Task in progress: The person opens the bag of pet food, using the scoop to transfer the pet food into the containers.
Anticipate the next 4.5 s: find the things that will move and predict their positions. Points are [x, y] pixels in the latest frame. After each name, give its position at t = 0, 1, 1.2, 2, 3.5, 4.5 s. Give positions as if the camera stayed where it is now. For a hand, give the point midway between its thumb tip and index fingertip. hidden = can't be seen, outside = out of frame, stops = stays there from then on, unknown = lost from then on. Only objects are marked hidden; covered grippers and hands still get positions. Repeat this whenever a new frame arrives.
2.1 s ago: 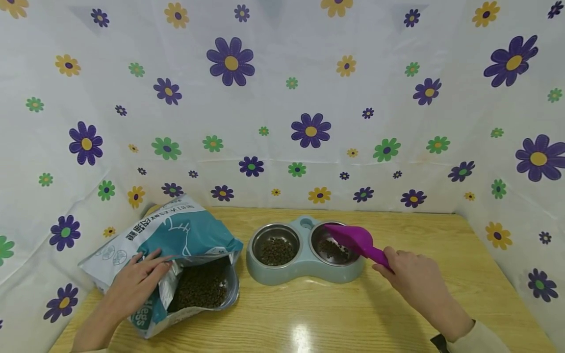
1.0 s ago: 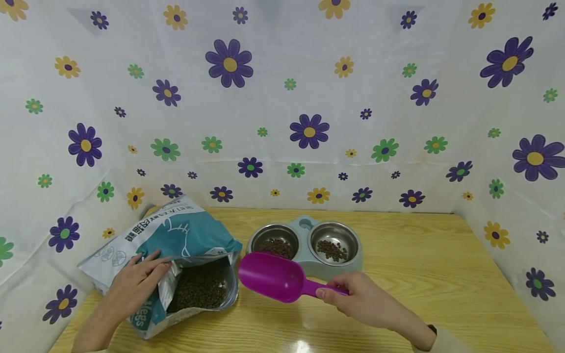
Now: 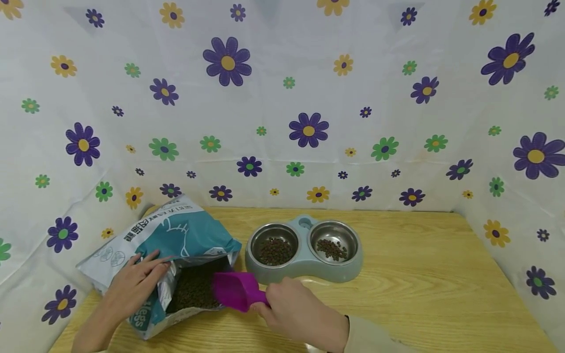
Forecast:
purple plastic scoop: [240, 291] [220, 291] [222, 291] [231, 291] [344, 255] [356, 245]
right hand: [256, 302] [245, 296] [249, 297] [265, 298] [366, 271] [369, 261]

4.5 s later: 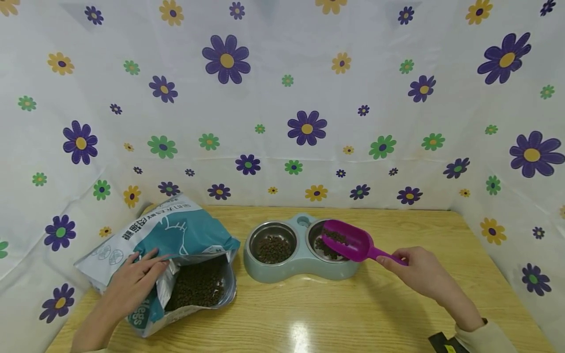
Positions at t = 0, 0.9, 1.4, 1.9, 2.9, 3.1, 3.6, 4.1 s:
purple plastic scoop: [354, 243] [357, 240] [355, 239] [356, 239] [311, 259] [299, 265] [272, 283] [248, 289]
right hand: [367, 259] [367, 261] [367, 262] [369, 264] [333, 278] [324, 283] [300, 296] [275, 300]

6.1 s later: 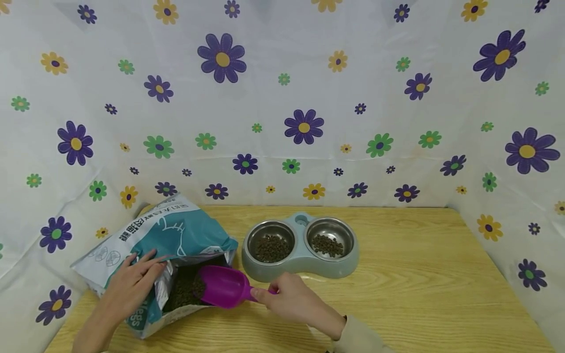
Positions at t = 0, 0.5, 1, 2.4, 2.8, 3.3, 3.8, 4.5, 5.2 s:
purple plastic scoop: [227, 287] [227, 288] [231, 281] [347, 241] [353, 238] [353, 237] [350, 238] [340, 237] [285, 274]
right hand: [255, 294] [259, 295] [266, 293] [363, 260] [364, 255] [362, 256] [359, 258] [357, 259] [315, 284]

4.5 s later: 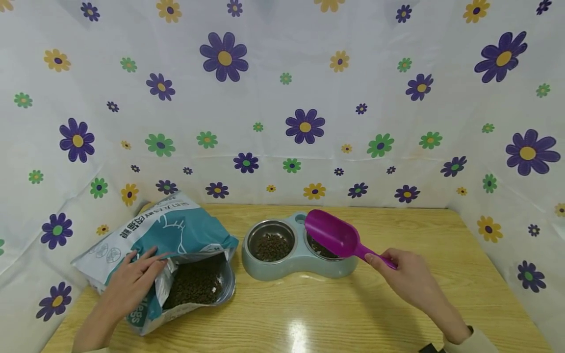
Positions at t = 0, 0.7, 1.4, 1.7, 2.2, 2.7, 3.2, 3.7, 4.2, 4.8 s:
purple plastic scoop: [340, 236] [285, 273] [249, 286] [244, 287] [236, 285] [225, 286] [221, 287] [225, 290] [235, 286] [276, 270]
right hand: [356, 258] [314, 283] [278, 289] [272, 288] [263, 280] [249, 283] [253, 288] [259, 293] [273, 292] [313, 281]

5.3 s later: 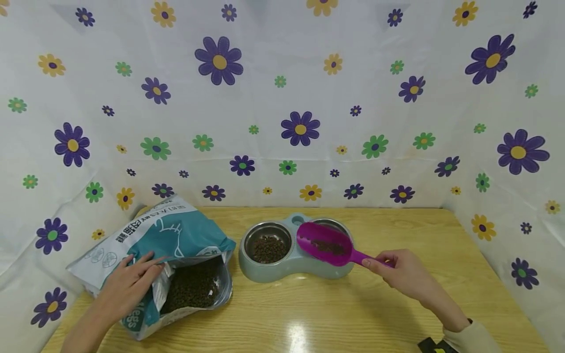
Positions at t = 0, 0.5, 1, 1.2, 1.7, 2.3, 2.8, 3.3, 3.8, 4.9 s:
purple plastic scoop: [333, 246] [348, 240] [352, 239] [353, 238] [350, 237] [350, 236] [347, 238] [344, 238] [343, 236] [271, 293]
left hand: [165, 254] [165, 254] [165, 256] [165, 256] [165, 254] [164, 253] [175, 250] stops
right hand: [351, 262] [362, 256] [363, 258] [363, 257] [362, 257] [362, 258] [361, 260] [357, 259] [354, 255] [302, 306]

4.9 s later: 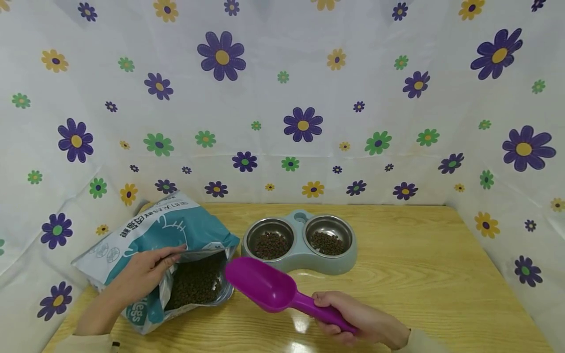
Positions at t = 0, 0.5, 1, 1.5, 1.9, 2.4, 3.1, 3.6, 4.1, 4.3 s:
purple plastic scoop: [274, 289] [244, 286] [228, 284] [220, 284] [221, 287] [230, 281] [256, 264] [315, 241] [348, 237] [350, 235]
right hand: [304, 302] [272, 294] [247, 284] [246, 289] [252, 295] [263, 292] [290, 281] [340, 260] [368, 252] [369, 248]

